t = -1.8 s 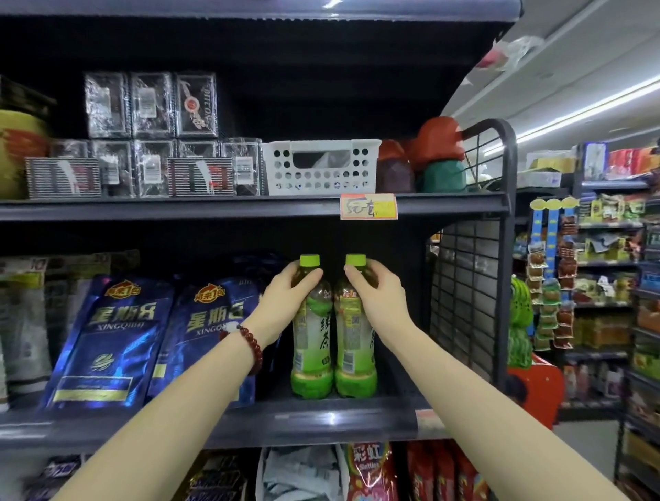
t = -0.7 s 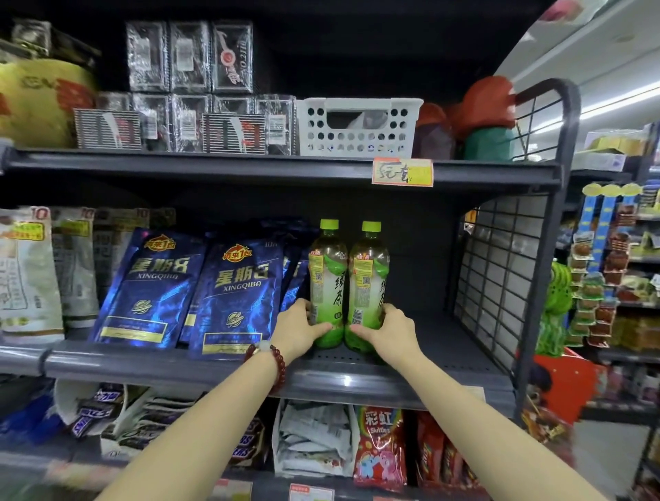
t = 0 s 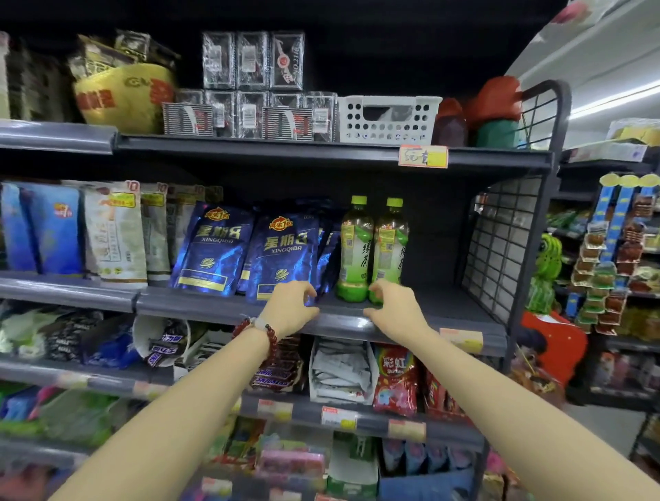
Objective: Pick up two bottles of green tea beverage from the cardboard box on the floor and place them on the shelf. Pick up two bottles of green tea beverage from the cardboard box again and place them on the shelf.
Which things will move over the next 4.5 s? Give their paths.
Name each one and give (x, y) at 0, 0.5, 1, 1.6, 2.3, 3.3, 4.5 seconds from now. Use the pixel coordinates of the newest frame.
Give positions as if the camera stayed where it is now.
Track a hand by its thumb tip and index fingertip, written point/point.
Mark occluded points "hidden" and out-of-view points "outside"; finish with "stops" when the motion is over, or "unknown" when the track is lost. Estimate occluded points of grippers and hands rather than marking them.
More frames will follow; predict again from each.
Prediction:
left hand: (317, 305)/(314, 293) (161, 418)/(157, 400) outside outside outside outside outside
right hand: (364, 307)/(370, 286) (209, 412)/(222, 393) outside/(131, 476) outside outside outside outside

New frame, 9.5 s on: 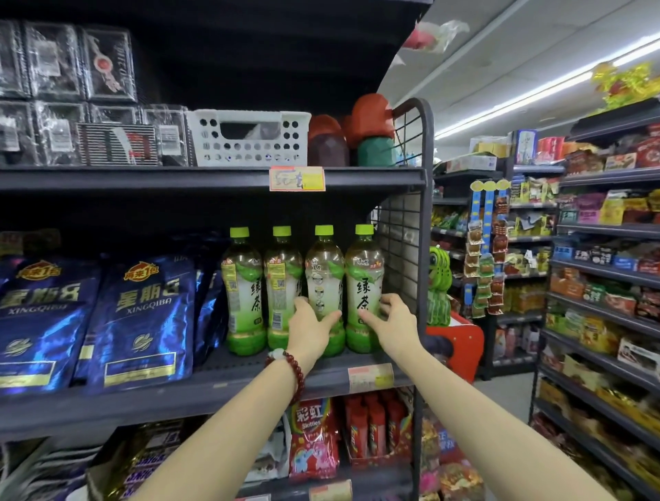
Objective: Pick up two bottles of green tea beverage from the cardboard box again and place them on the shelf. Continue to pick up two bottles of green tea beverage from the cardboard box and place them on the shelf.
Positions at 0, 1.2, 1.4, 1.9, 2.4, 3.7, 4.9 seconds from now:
left hand: (338, 309)/(308, 299) (324, 311)/(299, 288) (328, 315)/(303, 291) (319, 352)/(302, 328) (218, 481)/(206, 439) outside outside
right hand: (356, 312)/(376, 298) (359, 313)/(376, 292) (365, 322)/(378, 296) (359, 353)/(364, 322) (275, 458)/(282, 420) outside outside

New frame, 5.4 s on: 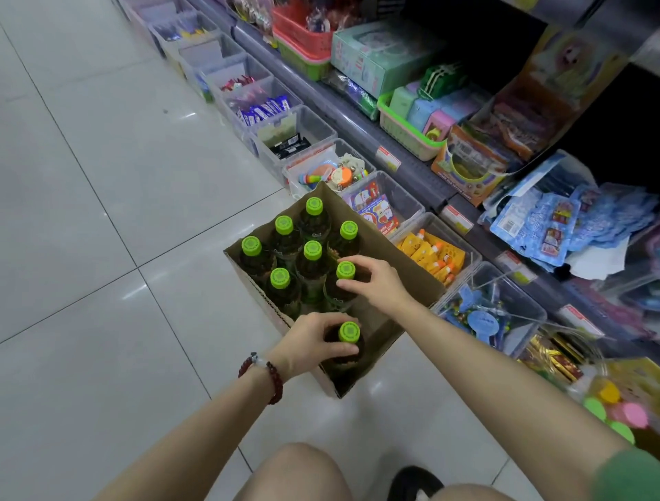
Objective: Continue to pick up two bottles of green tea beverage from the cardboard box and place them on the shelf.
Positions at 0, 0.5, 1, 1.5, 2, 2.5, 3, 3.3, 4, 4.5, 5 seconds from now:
green tea bottle with green cap: (345, 349) (340, 340) (406, 224) hidden hidden hidden hidden hidden hidden hidden hidden
green tea bottle with green cap: (340, 289) (358, 284) (458, 224) hidden hidden hidden hidden hidden hidden hidden hidden
left hand: (358, 347)/(360, 322) (350, 311)/(350, 300) (429, 142)/(430, 150) unknown
right hand: (338, 282)/(338, 262) (358, 275)/(358, 256) (473, 172)/(465, 158) unknown

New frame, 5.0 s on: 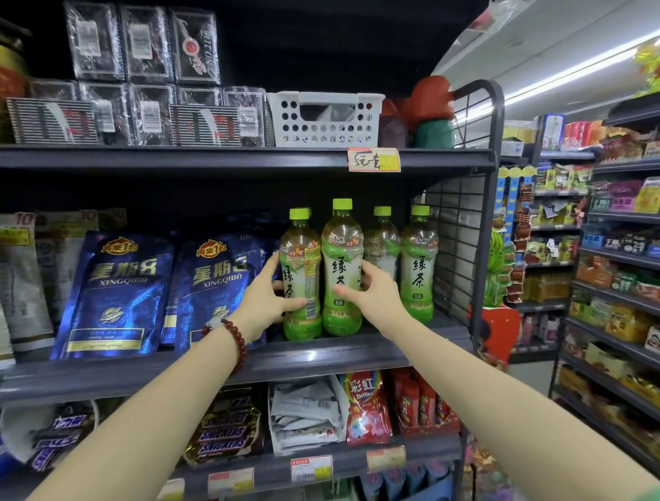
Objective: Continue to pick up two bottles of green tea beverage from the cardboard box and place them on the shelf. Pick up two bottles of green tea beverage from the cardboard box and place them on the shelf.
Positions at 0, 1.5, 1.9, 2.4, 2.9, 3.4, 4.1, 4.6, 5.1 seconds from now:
left hand: (307, 301)/(283, 250) (297, 344)/(292, 331) (269, 419)/(264, 397) outside outside outside outside outside outside
right hand: (329, 286)/(352, 260) (345, 339)/(350, 322) (310, 406)/(310, 383) outside outside outside outside outside outside

